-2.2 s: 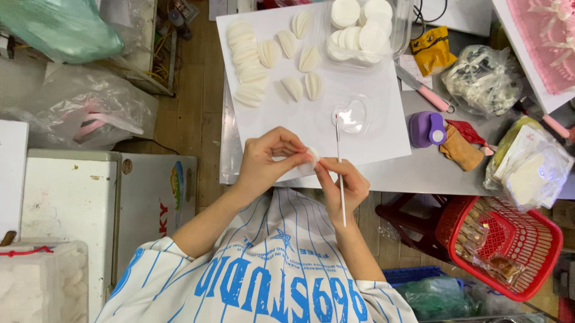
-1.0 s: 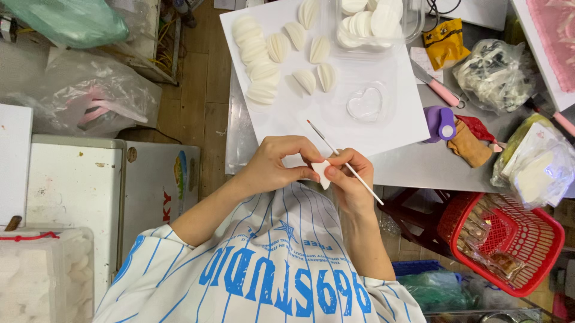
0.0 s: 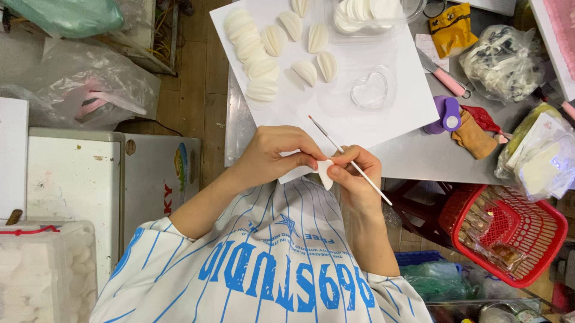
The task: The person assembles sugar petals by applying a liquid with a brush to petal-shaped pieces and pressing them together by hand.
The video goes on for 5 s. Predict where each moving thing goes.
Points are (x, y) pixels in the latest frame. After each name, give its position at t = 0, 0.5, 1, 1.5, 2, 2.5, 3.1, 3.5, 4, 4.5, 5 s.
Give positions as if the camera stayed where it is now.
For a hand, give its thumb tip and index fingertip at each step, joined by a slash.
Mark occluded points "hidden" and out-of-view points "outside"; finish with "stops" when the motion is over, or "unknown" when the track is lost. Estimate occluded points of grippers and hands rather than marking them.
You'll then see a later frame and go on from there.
thin white paintbrush: (350, 161) (366, 161) (361, 164) (359, 160) (352, 149) (354, 144) (363, 156) (356, 162) (361, 168) (361, 149) (326, 119)
layered white petal cluster: (325, 173) (340, 164) (331, 164) (329, 164) (319, 158) (323, 151) (334, 103) (341, 72) stops
folded white petal: hidden hidden hidden hidden hidden hidden hidden hidden (293, 120) (301, 164) (236, 121)
left hand: (318, 166)/(318, 158) (336, 189)/(334, 147) (331, 183)/(329, 149) (326, 193)/(325, 149) (323, 171)/(324, 145) (332, 170)/(314, 132) (328, 93)/(343, 65) (267, 87)/(277, 70) (283, 106)/(273, 108) (291, 150)/(285, 139) (250, 99)/(242, 97)
right hand: (330, 166)/(336, 164) (348, 183)/(355, 168) (333, 179)/(350, 171) (341, 174)/(350, 166) (332, 163)/(342, 158) (354, 160)/(345, 154) (341, 161)/(347, 162) (338, 169)/(342, 167) (346, 175)/(343, 172) (338, 156)/(339, 152) (304, 126)/(305, 117)

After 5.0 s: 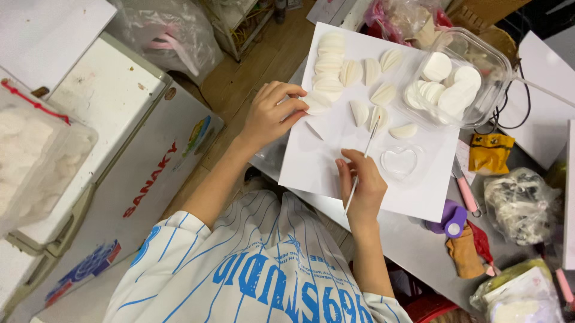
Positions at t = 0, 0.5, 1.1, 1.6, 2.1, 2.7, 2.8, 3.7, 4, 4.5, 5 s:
thin white paintbrush: (362, 165) (341, 142) (326, 150) (342, 173) (347, 180) (351, 191) (347, 192) (363, 190) (362, 182) (372, 187) (369, 193)
folded white petal: (314, 106) (321, 107) (323, 120) (318, 145) (332, 156) (320, 183) (318, 185) (330, 181) (340, 184) (354, 170) (347, 184)
left hand: (308, 113)/(303, 108) (310, 112)/(307, 107) (310, 124)/(307, 115) (308, 146)/(299, 137) (329, 155)/(321, 151) (305, 176)/(312, 172) (308, 177)/(315, 174) (323, 172)/(330, 168) (330, 176)/(343, 169) (338, 186)/(340, 180) (336, 196)/(345, 169)
right hand: (340, 160)/(346, 153) (311, 138)/(330, 132) (304, 140)/(319, 141) (311, 169)/(326, 159) (310, 179)/(338, 161) (330, 186)/(332, 180) (327, 189)/(328, 183) (343, 182)/(347, 179) (361, 195)/(352, 186) (357, 179)/(366, 168) (351, 186)/(357, 181)

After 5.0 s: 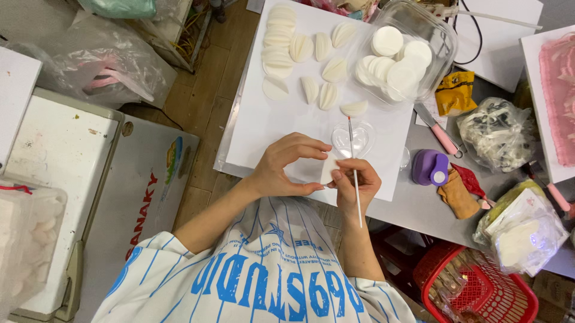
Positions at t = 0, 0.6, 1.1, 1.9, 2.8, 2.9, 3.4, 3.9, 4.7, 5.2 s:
thin white paintbrush: (355, 171) (348, 186) (414, 163) (407, 202) (414, 198) (413, 170) (403, 161) (383, 187) (392, 176) (347, 185)
folded white petal: (258, 130) (258, 130) (258, 130) (258, 130) (258, 130) (258, 130) (258, 130) (258, 130) (258, 130) (315, 187)
left hand: (322, 186)/(323, 157) (317, 187)/(321, 158) (307, 182)/(313, 160) (301, 176)/(322, 163) (313, 184)/(321, 159) (311, 185)/(317, 150) (303, 169)/(327, 135) (308, 170)/(340, 141) (312, 183)/(338, 156) (299, 192)/(300, 166)
right hand: (336, 170)/(340, 163) (315, 185)/(327, 182) (393, 146)/(390, 143) (393, 213)/(370, 190) (379, 184)/(375, 173) (386, 153)/(384, 153) (383, 145)/(380, 150) (353, 169)/(349, 161) (384, 167)/(372, 161) (327, 184)/(331, 182)

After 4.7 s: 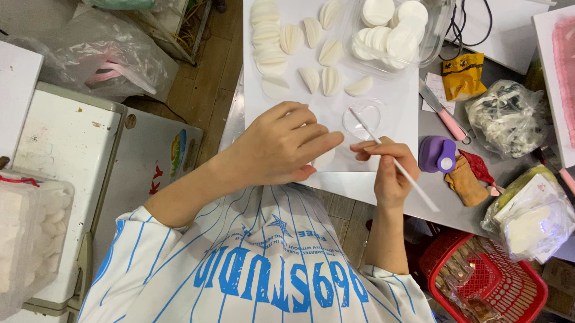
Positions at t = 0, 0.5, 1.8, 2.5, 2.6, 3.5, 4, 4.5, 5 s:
thin white paintbrush: (394, 160) (349, 171) (358, 165) (364, 173) (372, 180) (423, 233) (413, 226) (390, 219) (380, 210)
folded white petal: (323, 157) (317, 171) (327, 154) (343, 159) (355, 164) (437, 212) (435, 207) (404, 199) (393, 193)
folded white petal: hidden hidden (328, 148) (354, 160) (371, 164) (465, 217) (459, 211) (423, 203) (407, 195)
left hand: (311, 169)/(337, 140) (298, 178)/(298, 151) (311, 150)/(305, 154) (325, 166)/(319, 166) (339, 173)/(333, 169) (394, 198)/(393, 177) (383, 213)/(389, 188) (362, 185)/(361, 171) (345, 184)/(343, 170)
right hand: (386, 151)/(373, 145) (327, 171)/(331, 169) (333, 158)/(340, 156) (338, 161)/(345, 158) (346, 166)/(355, 164) (400, 211)/(410, 215) (391, 203)/(401, 207) (366, 196)/(377, 201) (354, 195)/(367, 196)

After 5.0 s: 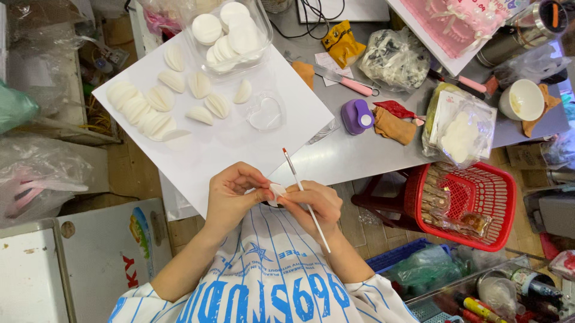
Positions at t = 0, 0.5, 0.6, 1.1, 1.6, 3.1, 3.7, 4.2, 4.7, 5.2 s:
thin white paintbrush: (306, 200) (292, 181) (287, 182) (268, 174) (270, 173) (270, 176) (273, 175) (255, 184) (288, 169) (287, 174)
folded white petal: (277, 191) (263, 184) (257, 185) (227, 187) (208, 173) stops
folded white petal: (276, 191) (262, 184) (256, 185) (225, 186) (208, 173) stops
folded white petal: (177, 139) (177, 139) (177, 139) (177, 139) (167, 150) (233, 174) (244, 186) (251, 200) (270, 179) (265, 185)
left hand: (270, 192)/(262, 181) (262, 187)/(244, 180) (257, 187)/(239, 182) (228, 190)/(226, 179) (174, 155)/(162, 156) (201, 177)/(200, 169) (225, 186)/(225, 167) (223, 201)/(231, 191) (250, 208)/(240, 193) (253, 205)/(240, 187)
right hand: (279, 200)/(288, 195) (266, 193)/(275, 181) (262, 195)/(269, 185) (248, 181)/(250, 168) (253, 177)/(253, 166) (250, 178)/(247, 169) (257, 181)/(256, 175) (268, 186)/(259, 195) (270, 178)/(272, 165) (268, 182)/(269, 169)

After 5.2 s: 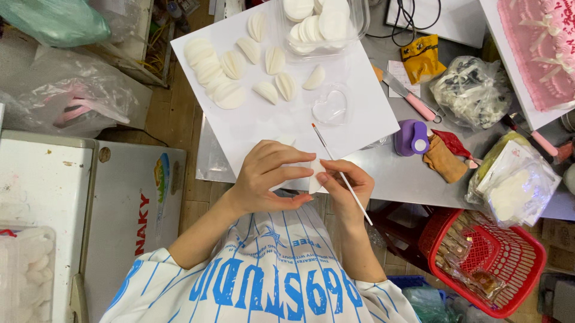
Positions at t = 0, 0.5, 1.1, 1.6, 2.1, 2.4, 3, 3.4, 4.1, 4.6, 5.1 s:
thin white paintbrush: (342, 174) (327, 192) (378, 107) (389, 119) (350, 184) (361, 186) (293, 147) (312, 148) (307, 192) (300, 188) (310, 175)
folded white petal: (287, 142) (287, 142) (287, 142) (287, 142) (287, 142) (287, 142) (276, 150) (291, 153) (286, 176) (282, 174) (285, 166)
folded white petal: (287, 142) (287, 142) (287, 142) (287, 142) (287, 142) (287, 142) (276, 150) (291, 153) (286, 176) (282, 174) (285, 166)
folded white petal: (317, 177) (309, 182) (264, 169) (260, 161) (289, 178) (280, 172) (254, 165) (267, 171) (283, 174) (279, 174) (284, 168)
left hand: (310, 193)/(308, 172) (299, 202)/(300, 174) (251, 174)/(264, 162) (243, 160)/(258, 155) (265, 176)/(285, 172) (259, 172)/(276, 164) (238, 173)/(255, 156) (254, 177)/(266, 160) (277, 191)/(276, 167) (276, 193)/(274, 169) (276, 175)/(281, 164)
right hand: (321, 176)/(326, 163) (292, 198)/(307, 192) (359, 101)/(359, 102) (369, 107)/(360, 109) (333, 191)/(319, 175) (327, 182)/(322, 169) (291, 153)/(280, 143) (293, 161)/(297, 149) (290, 188)/(290, 186) (282, 185)/(283, 185) (291, 174)/(292, 172)

